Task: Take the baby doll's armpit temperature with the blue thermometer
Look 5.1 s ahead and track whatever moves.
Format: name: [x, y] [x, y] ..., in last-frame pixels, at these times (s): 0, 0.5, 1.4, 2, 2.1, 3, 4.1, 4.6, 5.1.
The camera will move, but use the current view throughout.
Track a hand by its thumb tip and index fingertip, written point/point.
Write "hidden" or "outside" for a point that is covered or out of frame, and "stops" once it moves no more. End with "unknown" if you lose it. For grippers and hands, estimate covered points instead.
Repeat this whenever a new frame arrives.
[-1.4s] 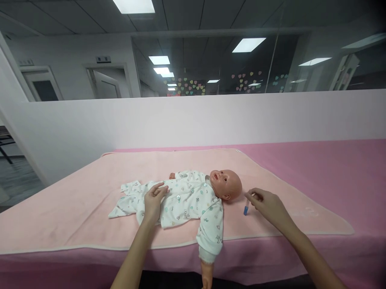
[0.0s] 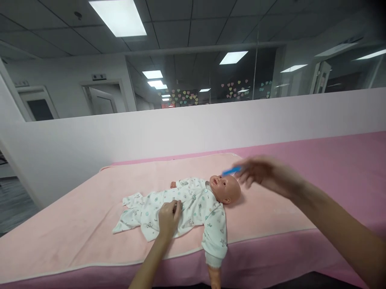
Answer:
blue-tipped thermometer: [239, 169] [231, 195] [254, 154] [244, 161] [243, 161] [229, 166] [243, 161] [331, 117] [251, 138]
right hand: [233, 174]/[223, 185] [229, 184]/[227, 196] [235, 165]/[235, 167] [245, 155]/[242, 158] unknown

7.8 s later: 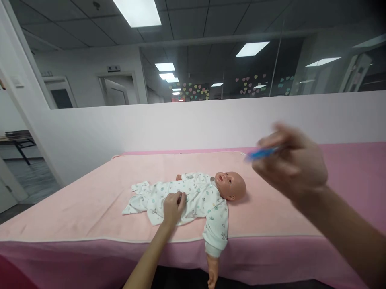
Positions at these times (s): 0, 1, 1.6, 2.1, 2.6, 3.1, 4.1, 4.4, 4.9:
blue-tipped thermometer: [274, 150] [235, 209] [248, 207] [243, 209] stops
left hand: [184, 193]/[184, 200] [185, 193]/[184, 199] [185, 193]/[184, 198] [185, 193]/[184, 198] [186, 191]/[185, 198] [208, 178]/[210, 182] [208, 182]/[210, 184] stops
right hand: [234, 158]/[233, 184] [234, 194]/[230, 197] [250, 198]/[254, 202] [244, 204]/[253, 203] [237, 195]/[241, 205] [212, 186]/[210, 179] [212, 186]/[211, 179] [212, 185]/[212, 179] [213, 184]/[210, 184]

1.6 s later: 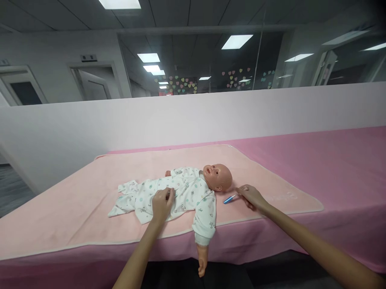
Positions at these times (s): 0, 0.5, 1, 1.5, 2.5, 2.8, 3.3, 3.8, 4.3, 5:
left hand: [173, 191]/[172, 196] [173, 191]/[173, 196] [173, 189]/[173, 196] [195, 174]/[197, 178] [196, 178]/[198, 179] [196, 177]/[198, 178] [197, 178]/[199, 179] [194, 182]/[197, 178] [195, 180]/[197, 177] [192, 181]/[194, 178]
right hand: [235, 189]/[239, 193] [230, 195]/[238, 194] [223, 188]/[227, 197] [200, 182]/[198, 175] [199, 181]/[198, 175] [200, 180]/[199, 175] [201, 180]/[198, 180] [201, 181]/[200, 176] stops

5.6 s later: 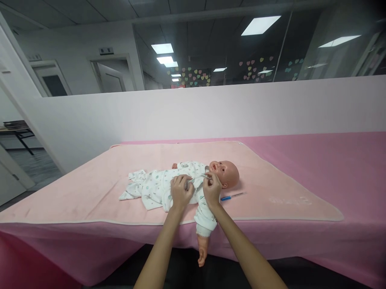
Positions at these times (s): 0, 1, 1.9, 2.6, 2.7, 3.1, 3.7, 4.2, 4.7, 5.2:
left hand: [190, 183]/[193, 181] [191, 182]/[192, 180] [181, 181]/[183, 181] [176, 185]/[179, 186] [176, 185]/[179, 185] [175, 187]/[181, 183] [179, 188]/[182, 186] [180, 188]/[181, 185] stops
right hand: [209, 180]/[205, 174] [195, 180]/[192, 181] [197, 182]/[196, 182] stops

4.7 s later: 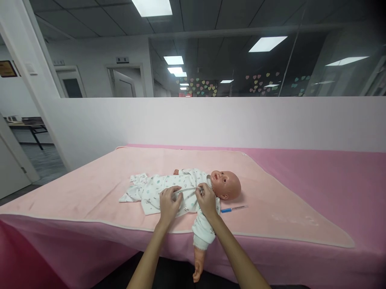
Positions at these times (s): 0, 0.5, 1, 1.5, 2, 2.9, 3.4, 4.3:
left hand: [180, 194]/[181, 190] [180, 193]/[181, 190] [176, 192]/[180, 188] [177, 182]/[180, 179] [199, 190]/[200, 189] [192, 163]/[193, 162] [173, 163]/[176, 161] [189, 170]/[188, 167]
right hand: [199, 190]/[198, 191] [199, 190]/[198, 191] [200, 190]/[198, 191] [231, 200]/[227, 195] [242, 209]/[239, 211] [197, 168]/[197, 164] [202, 164]/[203, 166] [223, 169]/[221, 173]

